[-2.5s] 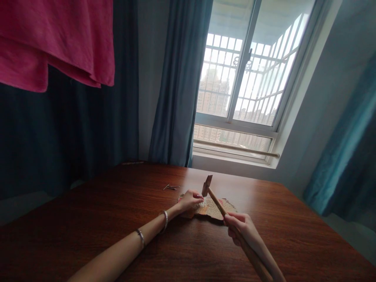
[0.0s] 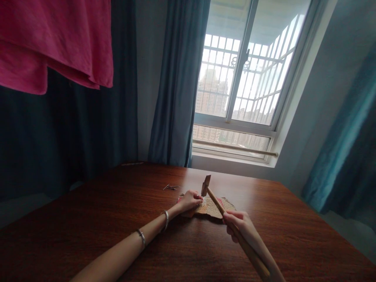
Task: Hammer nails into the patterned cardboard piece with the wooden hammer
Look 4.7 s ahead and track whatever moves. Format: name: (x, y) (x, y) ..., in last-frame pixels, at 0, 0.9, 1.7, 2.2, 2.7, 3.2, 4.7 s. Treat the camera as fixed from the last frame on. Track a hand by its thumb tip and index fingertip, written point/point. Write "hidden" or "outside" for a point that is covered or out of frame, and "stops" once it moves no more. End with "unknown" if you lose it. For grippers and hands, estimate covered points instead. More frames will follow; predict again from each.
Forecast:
wooden-handled hammer: (223, 212) (225, 213) (220, 214) (220, 214) (219, 214) (218, 215) (239, 211)
right hand: (225, 213)/(225, 223) (226, 211)/(224, 220) (222, 213)/(220, 224) (221, 214)/(219, 224) (219, 216)/(219, 225) (219, 215)/(217, 224) (237, 213)/(235, 206)

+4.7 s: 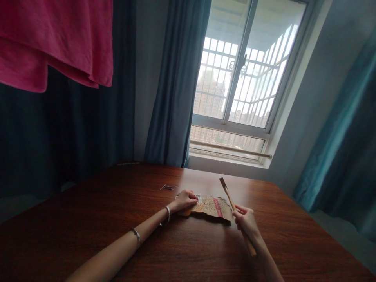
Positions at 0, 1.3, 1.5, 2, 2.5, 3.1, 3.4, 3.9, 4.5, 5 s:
wooden-handled hammer: (234, 209) (244, 211) (244, 212) (244, 212) stops
small metal nail: (163, 186) (163, 186) (163, 186) (161, 187) (174, 179) (219, 206) (220, 207) (213, 193) (203, 196) (202, 198)
left hand: (198, 201)/(198, 202) (160, 186)/(160, 185) (160, 189)/(160, 186) (160, 189)/(160, 187) (174, 179)/(174, 180) (218, 209)/(218, 211) (218, 210)/(219, 213) (192, 187)/(195, 185) (192, 198)/(197, 194) (197, 200)/(199, 196)
right hand: (233, 211)/(231, 205) (247, 219)/(245, 211) (247, 219)/(245, 212) (247, 219)/(246, 212) (237, 207)/(234, 202) (220, 211)/(216, 207) (220, 210)/(217, 208) (215, 196)/(211, 196) (204, 198)/(201, 198) (203, 199)/(200, 199)

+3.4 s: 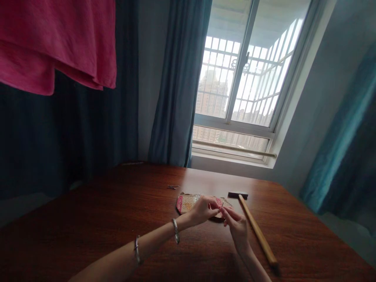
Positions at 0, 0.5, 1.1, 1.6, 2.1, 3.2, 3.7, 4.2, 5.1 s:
wooden-handled hammer: (249, 215) (249, 215) (249, 215) (249, 215) (249, 215) (248, 212) (243, 205) (225, 206) (225, 208)
small metal nail: (222, 207) (216, 193) (206, 196) (204, 198) stops
left hand: (221, 210)/(221, 212) (194, 187)/(198, 185) (195, 197)/(200, 193) (200, 199)/(202, 195) (205, 199)/(205, 196) (205, 198)/(205, 197) stops
right hand: (223, 210)/(220, 208) (217, 196)/(214, 196) (206, 197)/(204, 197) (206, 199)/(203, 199) (206, 200)/(203, 200) (251, 218)/(253, 217) (243, 209)/(243, 212) (228, 207)/(228, 216) (228, 209)/(228, 217)

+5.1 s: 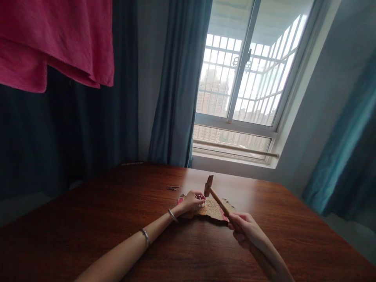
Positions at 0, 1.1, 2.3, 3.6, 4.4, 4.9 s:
wooden-handled hammer: (227, 213) (228, 213) (229, 212) (250, 216) stops
left hand: (205, 201)/(205, 201) (205, 201)/(205, 201) (205, 201)/(204, 200) (205, 203)/(205, 194) (170, 184)/(168, 185) (175, 189)/(169, 188)
right hand: (230, 213)/(230, 221) (228, 212)/(230, 222) (231, 211)/(233, 221) (250, 219)/(249, 217) (251, 215)/(251, 213) (250, 215)/(248, 213)

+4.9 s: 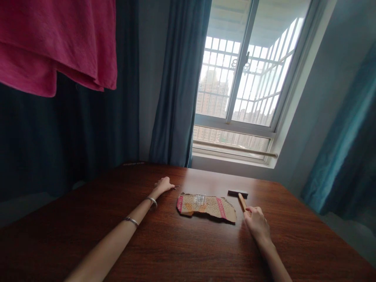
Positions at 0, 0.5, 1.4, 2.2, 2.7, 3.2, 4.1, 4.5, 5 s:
small metal nail: (174, 187) (169, 190) (210, 193) (225, 203) (209, 195) (208, 200) stops
left hand: (175, 188)/(170, 187) (169, 190)/(167, 189) (209, 193)/(208, 196) (199, 180)/(201, 184) (195, 187)/(198, 191) (197, 188)/(199, 192) (206, 198)/(206, 190) (209, 201)/(209, 198) (209, 200)/(209, 199)
right hand: (248, 212)/(246, 211) (248, 213)/(245, 211) (226, 208)/(222, 205) (228, 204)/(225, 203) (211, 194)/(209, 194) (211, 198)/(208, 198) (209, 201)/(206, 201) stops

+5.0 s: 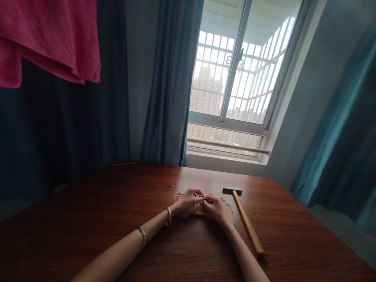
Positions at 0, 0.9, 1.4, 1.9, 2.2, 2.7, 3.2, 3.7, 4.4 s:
wooden-handled hammer: (242, 212) (240, 209) (233, 205) (228, 210) stops
right hand: (205, 200)/(202, 201) (240, 208)/(242, 213) (231, 201)/(226, 204) (228, 205)/(221, 209) stops

